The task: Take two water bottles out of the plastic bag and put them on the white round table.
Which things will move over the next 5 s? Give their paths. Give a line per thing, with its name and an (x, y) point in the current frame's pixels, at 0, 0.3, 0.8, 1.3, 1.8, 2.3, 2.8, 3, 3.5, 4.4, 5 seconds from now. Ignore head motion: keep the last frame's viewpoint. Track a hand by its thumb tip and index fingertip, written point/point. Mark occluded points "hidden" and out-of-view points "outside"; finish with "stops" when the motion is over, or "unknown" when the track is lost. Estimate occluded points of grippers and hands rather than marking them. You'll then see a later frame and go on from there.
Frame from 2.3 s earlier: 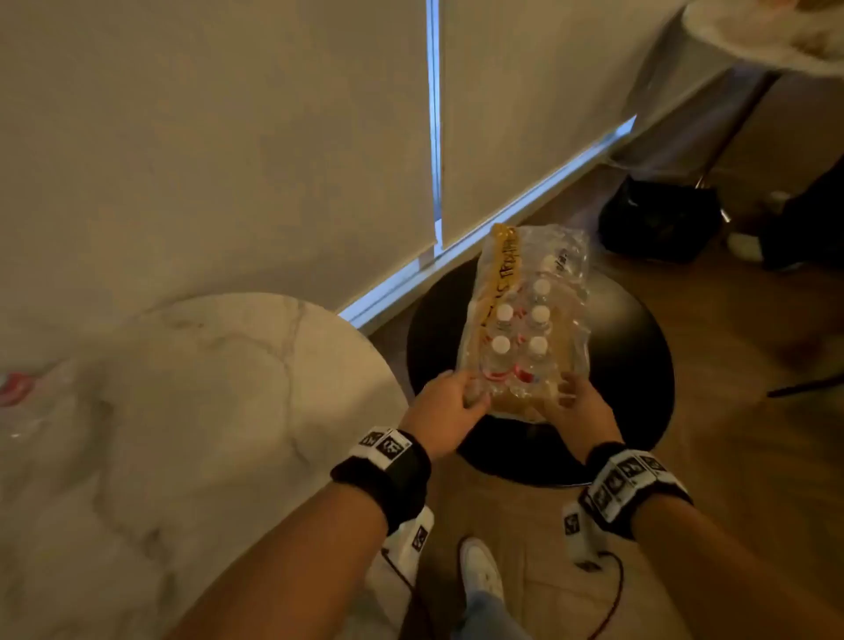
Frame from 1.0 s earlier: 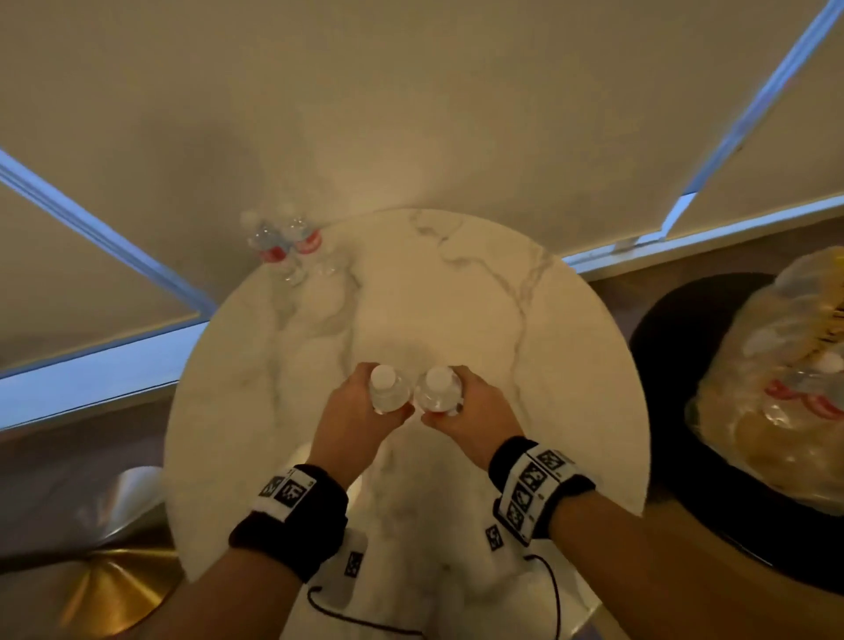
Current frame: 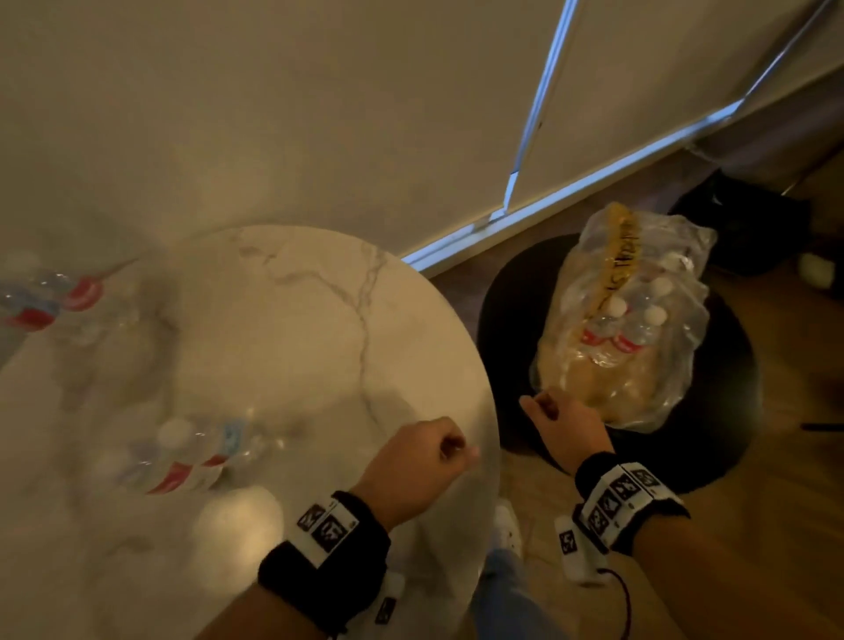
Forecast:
small water bottle with red label: (601, 327) (601, 327) (611, 320) (473, 405) (162, 527) stops
small water bottle with red label: (637, 335) (637, 335) (642, 331) (524, 391) (231, 491) (227, 486) stops
small water bottle with red label: hidden hidden hidden hidden hidden hidden hidden hidden (620, 307) (263, 638) (176, 591)
small water bottle with red label: (653, 296) (653, 296) (653, 296) (653, 296) (653, 296) (653, 296) (653, 296) (653, 296) (650, 310) (334, 551) (241, 542)
left hand: (480, 452)/(466, 454) (620, 362)/(609, 352) (641, 336)/(617, 301) (510, 423)/(477, 388) (196, 535)/(166, 514) (255, 589)/(236, 588) (581, 403)/(570, 408) (642, 345)/(620, 336) (631, 331)/(622, 293) outside/(274, 582) (223, 626)/(167, 581)
right hand: (524, 399)/(531, 412) (616, 352)/(639, 353) (617, 340)/(626, 335) (495, 423)/(507, 384) (202, 535)/(236, 485) (322, 489)/(333, 479) (620, 377)/(622, 382) (631, 332)/(649, 323) (633, 313)/(641, 302) (313, 609)/(318, 538) (243, 601)/(272, 522)

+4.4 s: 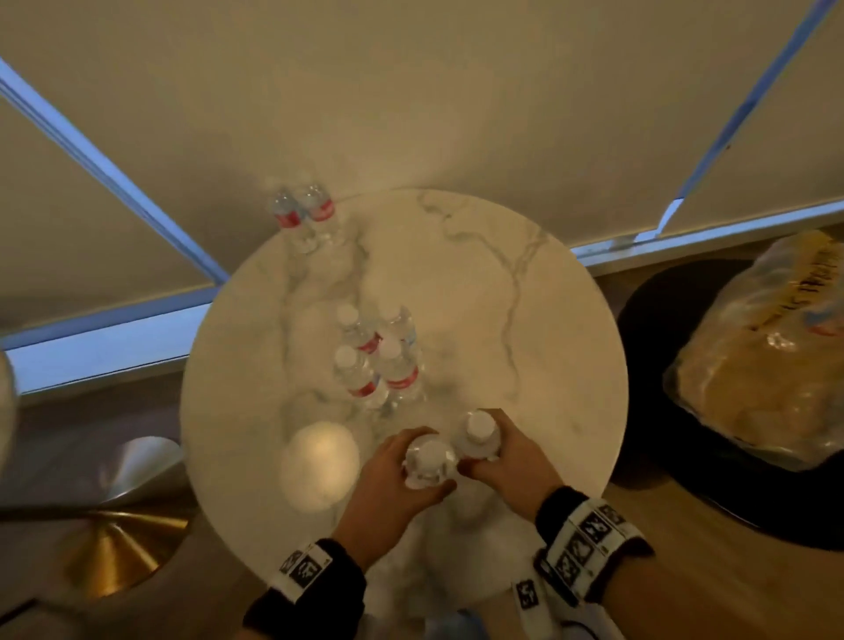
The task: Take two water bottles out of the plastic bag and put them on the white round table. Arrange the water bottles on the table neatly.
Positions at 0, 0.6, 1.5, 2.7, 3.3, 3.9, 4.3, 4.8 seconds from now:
small water bottle with red label: (429, 462) (359, 421) hidden hidden (359, 418) stops
small water bottle with red label: (477, 435) (404, 409) hidden hidden (401, 409) stops
small clear water bottle: hidden hidden hidden (813, 351) (789, 368) (397, 477) (374, 477) (375, 466)
small water bottle with blue-red label: hidden hidden outside outside outside (481, 447) (441, 443) (442, 440)
left hand: (457, 486)/(435, 434) (381, 460)/(345, 418) (790, 379)/(781, 377) (794, 375)/(794, 341) (820, 404)/(799, 363) (431, 489)/(399, 452) (401, 502)/(371, 448) (305, 332)/(303, 319)
right hand: (457, 466)/(468, 420) (401, 446)/(426, 404) (818, 318)/(825, 325) outside (839, 414)/outside (467, 480)/(474, 433) (431, 484)/(439, 426) (406, 309)/(418, 298)

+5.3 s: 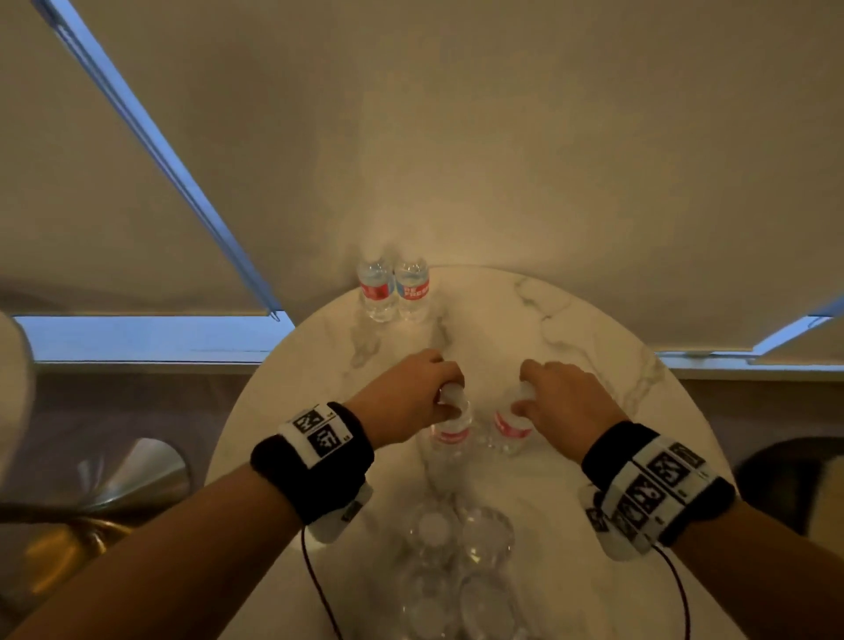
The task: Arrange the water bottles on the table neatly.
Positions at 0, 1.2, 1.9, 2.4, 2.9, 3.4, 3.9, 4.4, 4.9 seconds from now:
small water bottle with red label: (450, 422) (446, 281) stops
small water bottle with red label: (512, 421) (480, 281) stops
small water bottle with red label: (433, 530) (433, 530) (437, 511) (385, 333) (376, 312) (374, 303) stops
small water bottle with red label: (484, 536) (484, 536) (480, 509) (427, 335) (411, 312) (411, 305) stops
small water bottle with red label: (430, 604) (430, 604) (430, 604) (430, 604) (430, 604) (430, 604) (435, 571) (453, 356) (446, 322)
small water bottle with red label: (489, 607) (489, 607) (489, 607) (489, 607) (489, 607) (489, 607) (479, 575) (490, 352) (479, 317)
left hand: (457, 414)/(459, 387) (448, 276)/(434, 248) (446, 531)/(451, 491) (389, 318)/(387, 303) (381, 296)/(373, 273) (405, 460)/(407, 422) (442, 595)/(447, 550) (465, 347)/(462, 331) (457, 305)/(457, 285)
right hand: (512, 402)/(526, 388) (495, 314)/(498, 281) (482, 516)/(473, 483) (426, 321)/(422, 306) (408, 300)/(398, 280) (479, 502)/(469, 470) (490, 601)/(475, 558) (499, 342)/(492, 326) (489, 302)/(477, 281)

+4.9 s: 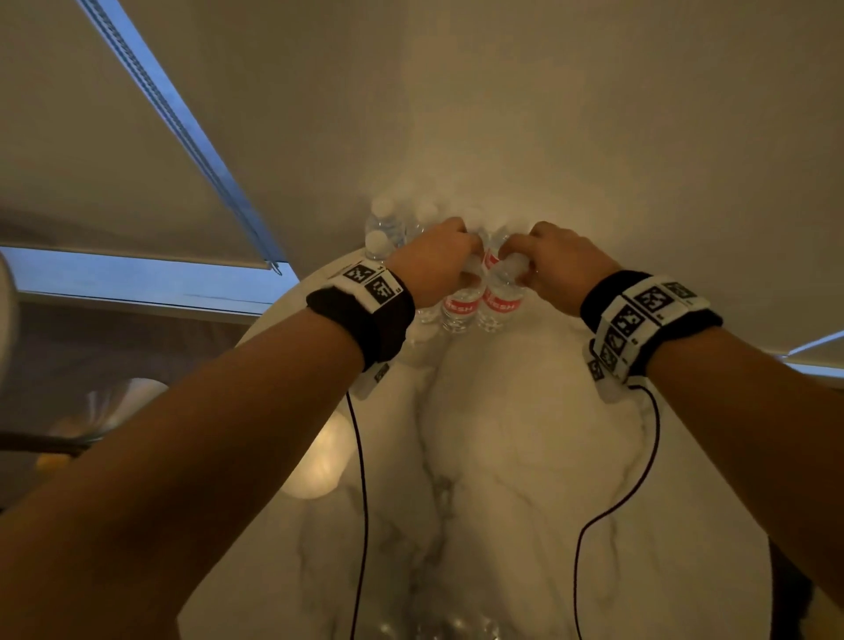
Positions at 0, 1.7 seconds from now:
small water bottle with red label: (462, 297) (473, 278)
small water bottle with red label: (501, 294) (518, 268)
left hand: (477, 280)/(479, 256) (581, 324)/(579, 304)
right hand: (516, 280)/(504, 254) (584, 283)/(595, 267)

